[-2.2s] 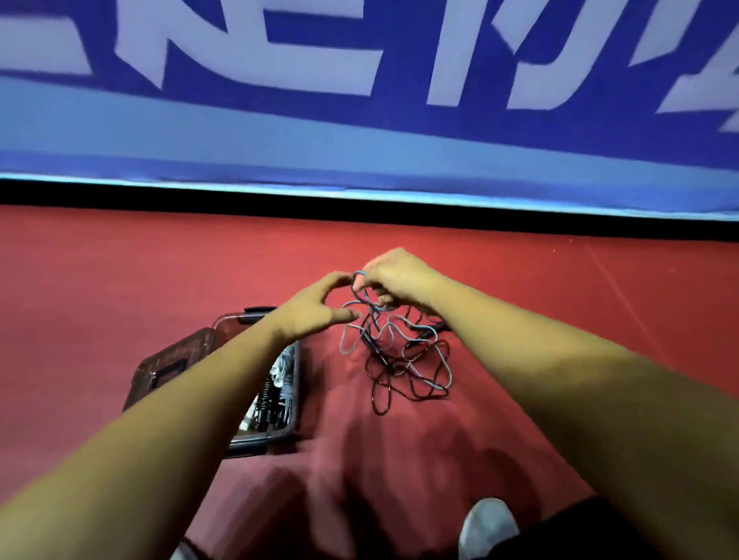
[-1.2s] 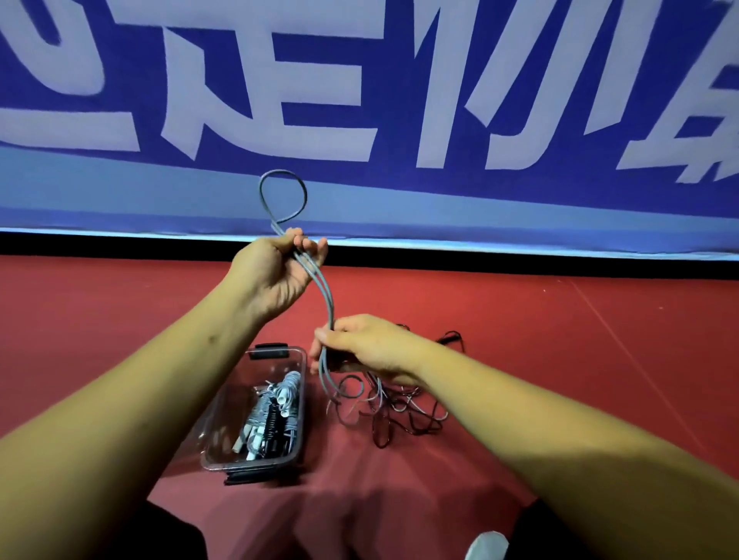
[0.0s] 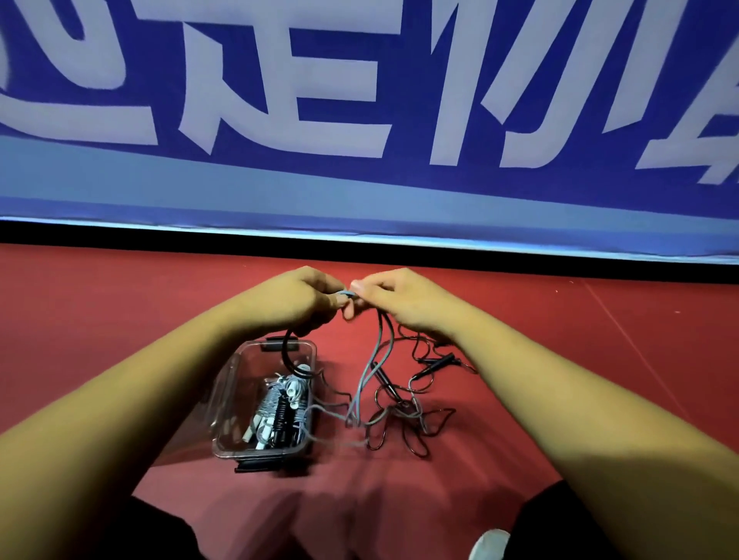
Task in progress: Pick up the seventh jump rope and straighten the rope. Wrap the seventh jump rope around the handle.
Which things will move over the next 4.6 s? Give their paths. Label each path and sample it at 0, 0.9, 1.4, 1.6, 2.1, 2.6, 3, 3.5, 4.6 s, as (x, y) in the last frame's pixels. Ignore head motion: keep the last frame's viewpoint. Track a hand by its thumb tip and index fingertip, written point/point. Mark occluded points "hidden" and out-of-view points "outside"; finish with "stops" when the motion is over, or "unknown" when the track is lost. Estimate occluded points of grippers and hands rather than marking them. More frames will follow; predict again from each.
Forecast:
gray jump rope with black handles: (364, 369) (361, 357) (376, 335) (385, 351) (383, 335) (374, 343) (385, 358) (366, 361) (333, 347)
left hand: (346, 299)/(347, 317) (337, 267)/(334, 278) (334, 286)/(332, 305) (344, 277)/(342, 288) (342, 274)/(330, 296) (310, 334)/(300, 348) (343, 317)/(329, 334) (354, 318)/(341, 330) (332, 283)/(346, 303)
right hand: (350, 284)/(346, 310) (354, 285)/(350, 299) (386, 325)/(386, 269) (347, 289)/(351, 302) (398, 304)/(400, 245) (406, 219)/(405, 226) (394, 328)/(389, 270) (397, 245)/(393, 261) (333, 305)/(337, 305)

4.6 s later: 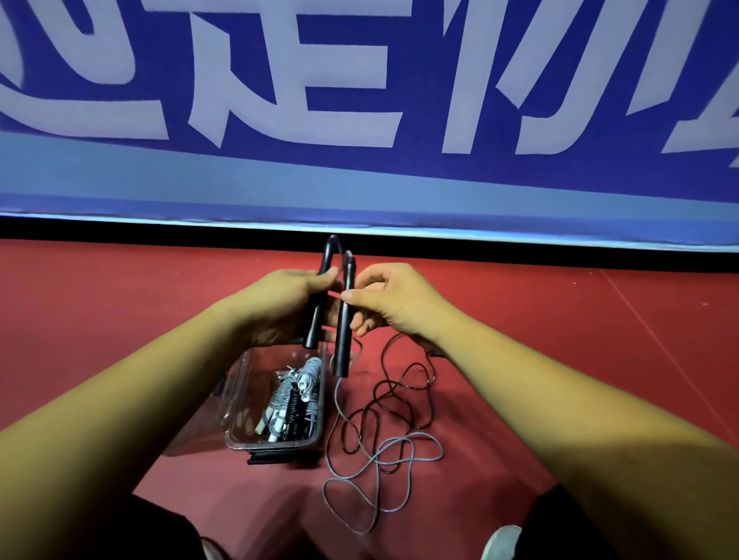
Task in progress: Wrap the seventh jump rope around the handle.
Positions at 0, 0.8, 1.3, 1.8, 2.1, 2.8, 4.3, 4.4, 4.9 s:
gray jump rope with black handles: (344, 341) (353, 333) (356, 325) (372, 299) (362, 241) (305, 282) (373, 316) (376, 319) (293, 247)
left hand: (342, 274)/(357, 295) (365, 318)/(365, 338) (371, 329)/(367, 331) (373, 318)/(368, 326) (322, 228)/(313, 241) (286, 210)/(310, 217) (314, 347)/(314, 340) (329, 354)/(329, 343) (265, 253)/(262, 241)
right hand: (343, 297)/(348, 297) (364, 306)/(360, 288) (379, 272)/(376, 286) (398, 252)/(386, 268) (382, 256)/(371, 275) (317, 331)/(303, 345) (409, 256)/(410, 264) (411, 247)/(409, 256) (363, 300)/(355, 318)

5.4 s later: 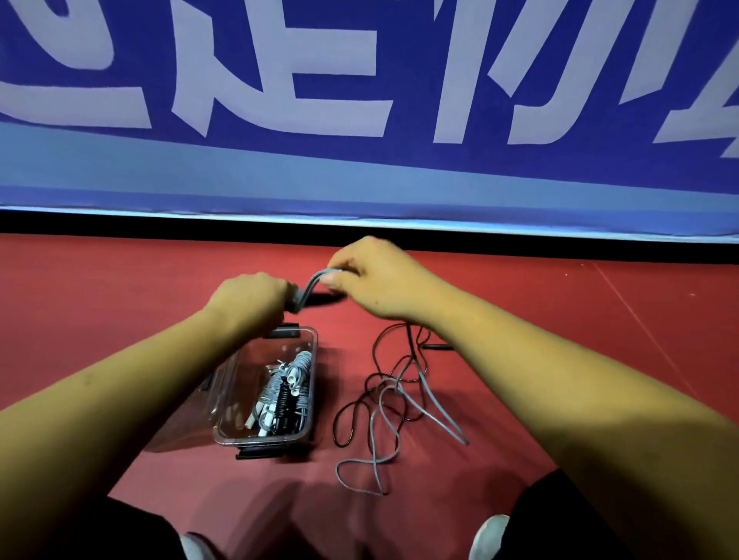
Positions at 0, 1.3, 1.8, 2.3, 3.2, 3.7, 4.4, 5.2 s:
gray jump rope with black handles: (314, 294) (302, 289) (360, 331) (320, 244) (351, 314) (334, 252) (317, 272) (343, 265)
left hand: (279, 306)/(295, 300) (271, 302)/(265, 280) (348, 354)/(361, 325) (319, 262)/(307, 253) (356, 337)/(347, 325) (337, 259)/(348, 245) (313, 294)/(302, 267) (352, 281)/(358, 251)
right hand: (322, 275)/(336, 295) (335, 316)/(338, 318) (369, 258)/(379, 257) (348, 286)/(349, 310) (341, 285)/(354, 281) (347, 274)/(341, 297) (348, 294)/(340, 298) (363, 284)/(357, 292)

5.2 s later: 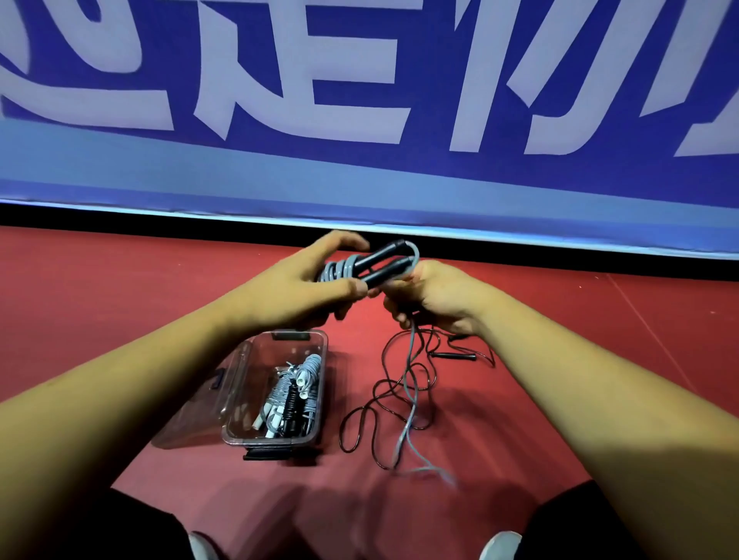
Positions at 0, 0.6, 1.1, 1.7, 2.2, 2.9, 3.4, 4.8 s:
gray jump rope with black handles: (360, 269) (320, 250) (354, 311) (351, 257) (333, 281) (355, 310) (321, 248) (328, 253)
left hand: (370, 286)/(377, 256) (327, 267)/(312, 253) (371, 335)/(336, 321) (364, 268)/(349, 250) (332, 299)/(327, 277) (360, 327)/(344, 323) (334, 255)/(329, 253) (348, 263)/(350, 250)
right hand: (379, 288)/(373, 296) (362, 299)/(357, 305) (357, 280)/(361, 278) (374, 284)/(362, 298) (352, 312)/(374, 322) (366, 294)/(373, 302) (352, 285)/(354, 317) (358, 278)/(357, 303)

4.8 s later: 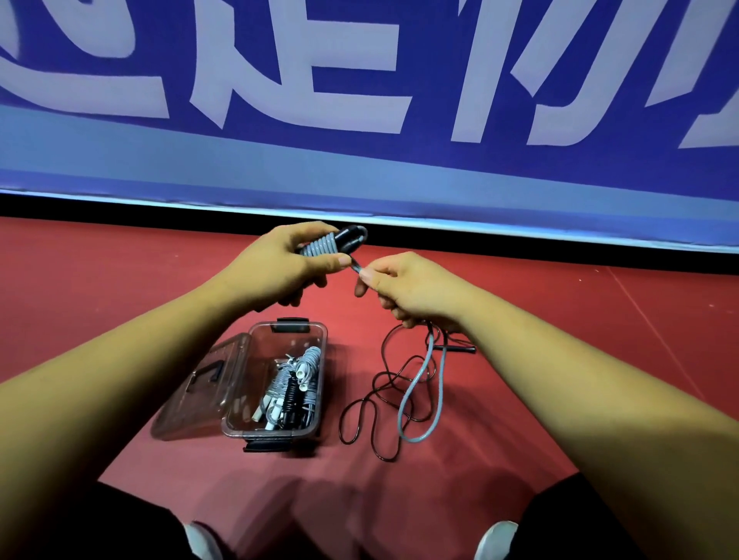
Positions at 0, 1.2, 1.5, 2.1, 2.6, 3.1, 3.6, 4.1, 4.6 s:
gray jump rope with black handles: (329, 245) (336, 296) (320, 241) (328, 288) (333, 278) (313, 255) (318, 314) (333, 305) (345, 292)
left hand: (350, 255)/(352, 241) (356, 322)/(348, 315) (346, 248)/(359, 225) (338, 310)/(323, 300) (364, 294)/(342, 300) (350, 264)/(339, 265) (318, 342)/(315, 333) (331, 317)/(334, 296) (374, 321)/(344, 318)
right hand: (360, 270)/(358, 295) (354, 272)/(361, 278) (359, 263)/(345, 272) (340, 289)/(352, 280) (362, 256)/(375, 266) (350, 251)/(358, 276) (359, 321)/(348, 322) (345, 292)/(359, 304) (349, 251)/(375, 271)

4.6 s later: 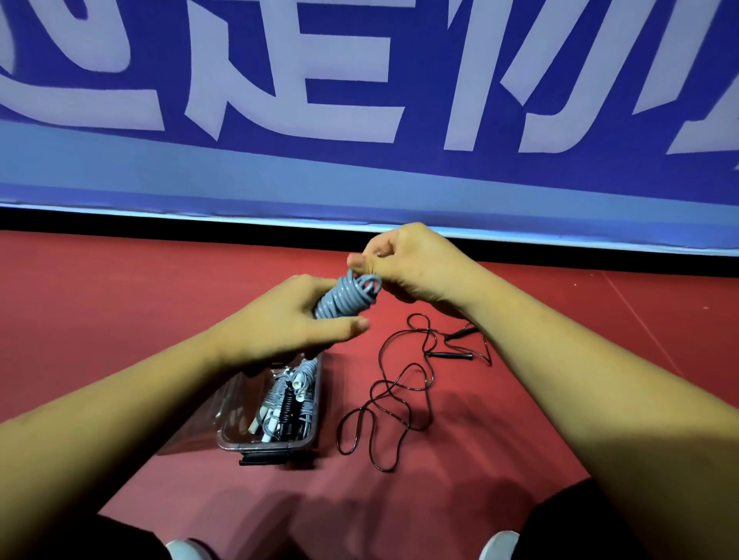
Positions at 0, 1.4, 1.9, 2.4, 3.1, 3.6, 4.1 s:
gray jump rope with black handles: (338, 301) (336, 306) (322, 320) (323, 292) (307, 291) (313, 291) (314, 293)
right hand: (342, 260)/(368, 280) (371, 237)/(378, 246) (370, 258)/(371, 267) (370, 248)/(357, 281) (362, 236)/(350, 234) (373, 218)/(363, 221) (374, 215)/(366, 214)

